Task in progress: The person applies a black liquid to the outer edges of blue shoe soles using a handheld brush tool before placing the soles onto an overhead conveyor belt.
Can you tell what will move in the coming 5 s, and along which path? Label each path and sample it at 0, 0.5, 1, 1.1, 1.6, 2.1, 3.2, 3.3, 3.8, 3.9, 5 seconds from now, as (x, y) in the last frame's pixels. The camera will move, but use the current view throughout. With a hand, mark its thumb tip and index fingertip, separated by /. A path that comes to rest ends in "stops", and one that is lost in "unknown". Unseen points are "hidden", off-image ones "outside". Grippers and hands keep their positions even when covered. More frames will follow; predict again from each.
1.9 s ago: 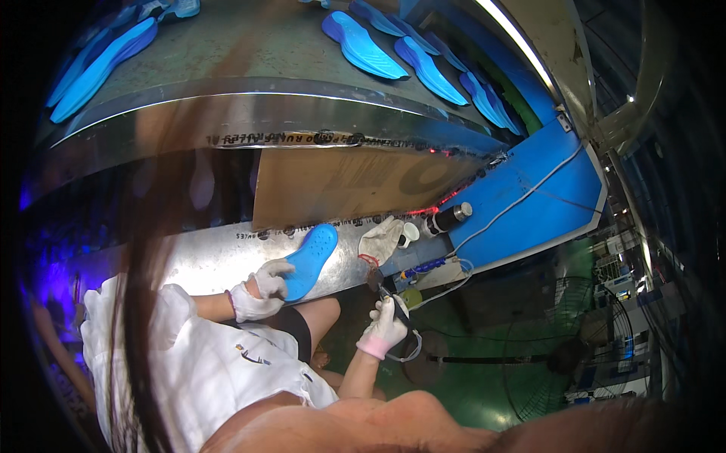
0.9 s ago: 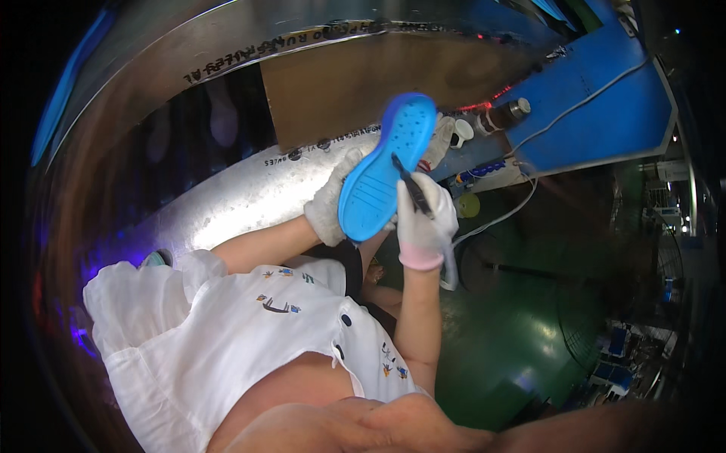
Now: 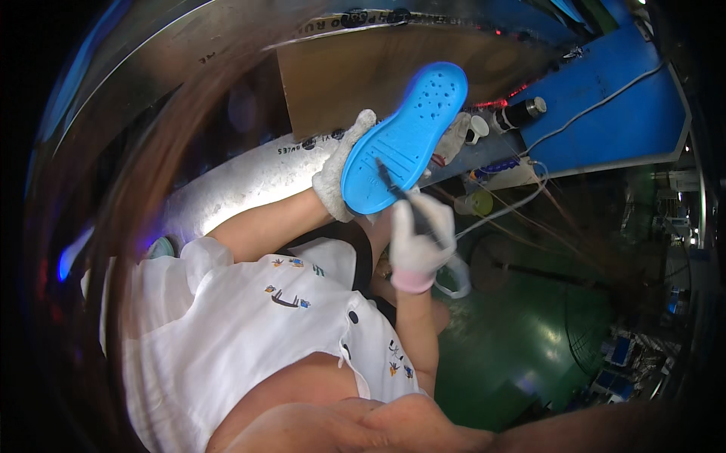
black brush tool with tube: (412, 208) (403, 218) (405, 241) (406, 225) (428, 221) (454, 209) (424, 201) (425, 201) (450, 212) (453, 204) (431, 174)
blue shoe sole: (405, 138) (417, 187) (422, 178) (421, 173) (414, 160) (435, 152) outside outside outside outside hidden
blue shoe sole: hidden hidden hidden hidden hidden hidden (96, 50) (100, 44) (174, 24) (318, 71) (392, 176)
left hand: (367, 113)/(419, 137) (383, 180)/(421, 156) (371, 193)/(428, 144) (365, 190)/(419, 136) (384, 167)/(431, 121) (390, 139)/(416, 131) unknown
right hand: (394, 205)/(403, 196) (379, 228)/(385, 213) (396, 236)/(399, 220) (399, 233)/(401, 218) (417, 230)/(420, 215) (432, 204)/(444, 195) (416, 208)/(428, 193) (415, 208)/(427, 191) (443, 210)/(451, 200) (444, 204)/(451, 196) (419, 172)/(426, 173)

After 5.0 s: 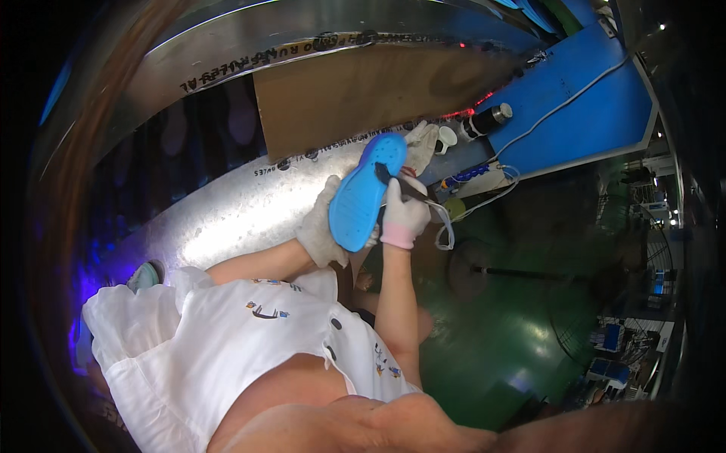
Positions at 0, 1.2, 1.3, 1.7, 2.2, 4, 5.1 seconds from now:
black brush tool with tube: (404, 187) (394, 217) (351, 246) (363, 240) (370, 243) (365, 245) (431, 211)
blue shoe sole: (366, 191) (370, 158) (367, 155) (387, 181) (390, 186) hidden outside
left hand: (332, 179)/(374, 199) (310, 148)/(373, 159) (312, 143)/(372, 162) (354, 132)/(377, 165) (334, 189)/(380, 142) unknown
right hand: (392, 185)/(400, 186) (379, 214)/(390, 209) (338, 241)/(350, 233) (358, 248)/(360, 232) (372, 245)/(371, 230) (367, 266)/(376, 243) (419, 203)/(424, 196)

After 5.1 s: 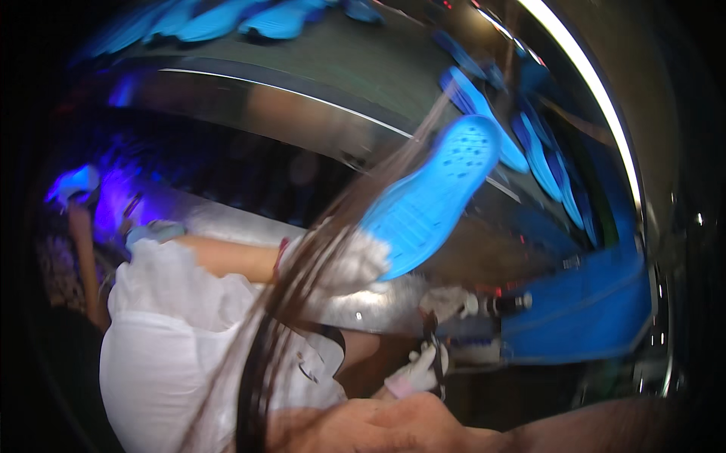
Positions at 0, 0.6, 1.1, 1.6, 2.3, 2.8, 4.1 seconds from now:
black brush tool with tube: (436, 357) (400, 310) (405, 326) (420, 344) (375, 341) (385, 350) (414, 342)
blue shoe sole: (429, 202) (381, 294) (400, 312) (416, 301) (421, 323) hidden (439, 296)
left hand: (380, 274)/(376, 262) (359, 274)/(361, 302) (380, 283)/(401, 309) (398, 270)/(426, 300) (421, 279)/(429, 311) unknown
right hand: (430, 347)/(436, 343) (395, 305)/(391, 318) (398, 324)/(409, 323) (400, 336)/(410, 334) (377, 345)/(381, 336) (387, 358)/(395, 347) (413, 335)/(423, 332)

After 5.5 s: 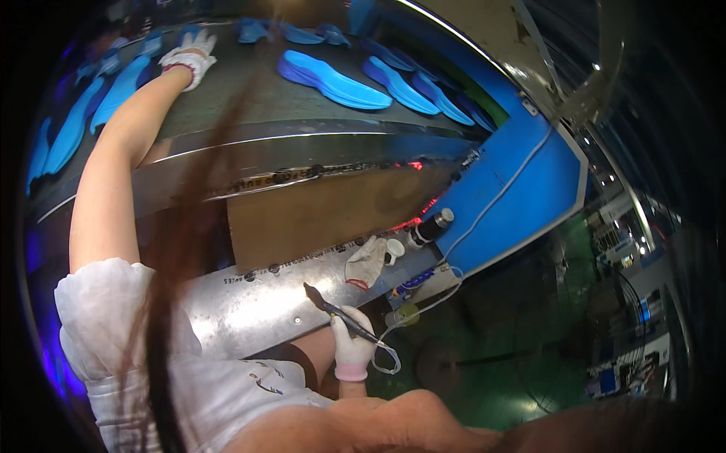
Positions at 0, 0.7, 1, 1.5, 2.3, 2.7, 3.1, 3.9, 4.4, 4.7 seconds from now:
black brush tool with tube: (341, 316) (353, 319) (378, 308) (342, 293) (348, 304) (309, 330) (318, 329) (351, 332) (355, 327) (333, 328)
blue shoe sole: (191, 36) (213, 77) (276, 215) (304, 289) (326, 278) (326, 268) (341, 286) (355, 287) (343, 263) (332, 255)
left hand: (212, 61)/(211, 42) (204, 97)/(190, 90) (248, 307)/(235, 299) (267, 280)/(281, 291) (289, 277)/(320, 280) (286, 257)/(325, 271) (307, 256)/(326, 273) (311, 282)/(335, 252) (314, 238)/(332, 256) (288, 239)/(326, 258)
right hand: (332, 317)/(341, 308) (344, 319)/(349, 310) (376, 309)/(380, 303) (338, 290)/(338, 295) (329, 305)/(336, 300) (310, 321)/(316, 314) (311, 334)/(313, 323) (339, 332)/(337, 319) (340, 326)/(345, 316) (320, 322)/(329, 312)

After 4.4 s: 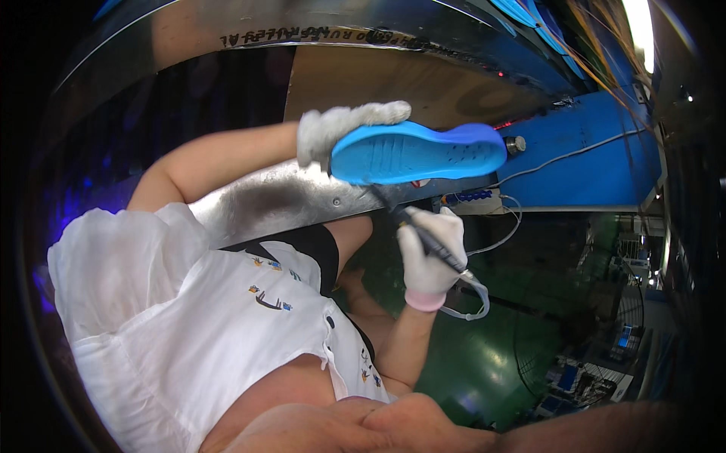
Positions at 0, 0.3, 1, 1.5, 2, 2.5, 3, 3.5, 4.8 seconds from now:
black brush tool with tube: (422, 232) (399, 226) (421, 225) (429, 225) (436, 220) (412, 215) (370, 219) (356, 223) (384, 235)
blue shoe sole: (417, 154) (415, 142) outside stops
blue shoe sole: hidden hidden hidden outside (362, 135) (346, 166) (368, 170) (386, 168) (394, 193)
left hand: (407, 116)/(411, 143) (382, 106)/(413, 143) outside outside (321, 225)/(322, 217) (325, 142)/(349, 165) (338, 141)/(375, 152) (344, 146)/(384, 160) (409, 139)/(414, 166)
right hand: (403, 226)/(416, 216) (384, 215)/(402, 206) (416, 229)/(428, 218) (423, 223)/(430, 214) (432, 222)/(440, 219) (422, 217)/(417, 215) (359, 208)/(371, 202) (358, 216)/(367, 205) (373, 236)/(377, 222)

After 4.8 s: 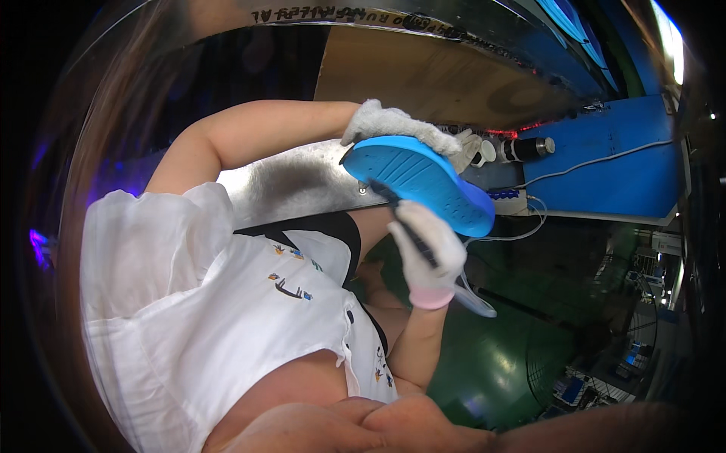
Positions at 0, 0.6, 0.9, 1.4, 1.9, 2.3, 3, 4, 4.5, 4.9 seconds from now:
black brush tool with tube: (406, 226) (424, 228) (423, 232) (468, 245) (450, 226) (453, 236) (461, 224) (433, 192) (438, 207) (397, 213)
blue shoe sole: (420, 183) (423, 153) (434, 146) outside outside outside hidden hidden hidden hidden
blue shoe sole: hidden hidden hidden hidden hidden outside (366, 161) (413, 180) (421, 161) (426, 147)
left hand: (437, 129)/(441, 158) (448, 105)/(443, 144) (443, 89)/(446, 149) outside/(529, 19) unknown
right hand: (395, 227)/(400, 213) (421, 228)/(425, 212) (418, 230)/(429, 217) (452, 243)/(476, 237) (439, 228)/(456, 217) (442, 234)/(457, 224) (461, 223)/(459, 217) (414, 186)/(424, 184) (416, 200)/(426, 193) (388, 211)/(400, 206)

